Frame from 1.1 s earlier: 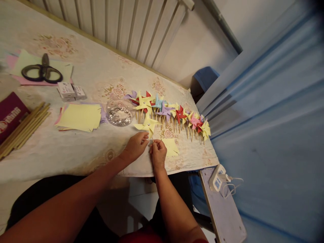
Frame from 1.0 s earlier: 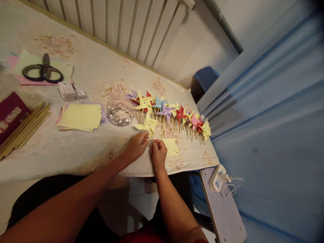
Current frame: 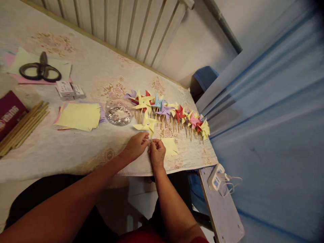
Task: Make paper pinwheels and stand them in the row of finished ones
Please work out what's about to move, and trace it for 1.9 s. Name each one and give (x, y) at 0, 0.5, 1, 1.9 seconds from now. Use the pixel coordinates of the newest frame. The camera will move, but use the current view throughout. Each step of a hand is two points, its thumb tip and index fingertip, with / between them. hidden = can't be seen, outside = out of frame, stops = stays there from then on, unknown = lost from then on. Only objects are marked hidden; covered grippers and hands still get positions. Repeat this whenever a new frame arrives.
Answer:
yellow paper pinwheel on a stick: (147, 125) (145, 124) (145, 123) (138, 129)
left hand: (147, 141)/(149, 135) (127, 139)/(129, 136) (117, 145)/(117, 142) (117, 143)/(115, 141)

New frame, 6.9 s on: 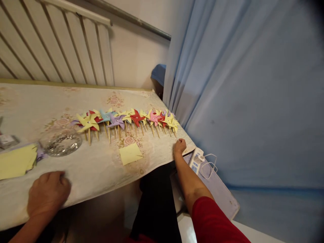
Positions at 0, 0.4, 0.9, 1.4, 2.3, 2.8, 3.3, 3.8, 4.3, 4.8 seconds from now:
right hand: (180, 142)/(178, 139) (174, 146)/(171, 144) (165, 149)/(162, 147) (163, 147)/(161, 147) (163, 147)/(161, 147) (162, 147)/(161, 147) (163, 148)/(161, 148) (155, 150)/(152, 149) (151, 150)/(148, 151) (145, 148)/(144, 153)

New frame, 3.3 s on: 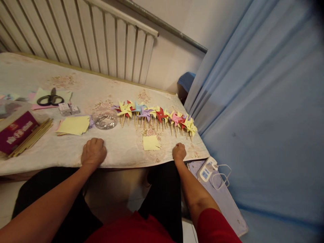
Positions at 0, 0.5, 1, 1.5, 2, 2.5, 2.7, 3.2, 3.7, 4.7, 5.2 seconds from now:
right hand: (178, 146)/(176, 145) (171, 146)/(168, 144) (168, 145)/(165, 145) (164, 141)/(162, 145) (161, 141)/(161, 146) stops

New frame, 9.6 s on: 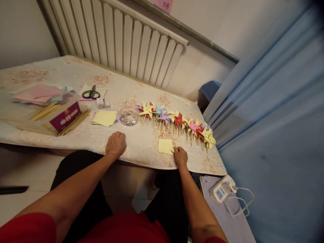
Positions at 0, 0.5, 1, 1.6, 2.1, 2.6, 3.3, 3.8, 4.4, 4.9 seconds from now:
yellow paper square with diagonal cuts: (166, 146) (166, 146) (166, 146) (165, 146) (165, 146) (165, 146) (164, 144) (165, 144) (157, 143) (149, 152)
right hand: (176, 147)/(175, 151) (176, 147)/(174, 151) (175, 147)/(174, 152) (174, 147)/(173, 152) (173, 147)/(173, 152) (173, 150)/(173, 153) (173, 147)/(172, 150) (173, 147)/(173, 149) (165, 145)/(165, 146) (158, 147)/(158, 149)

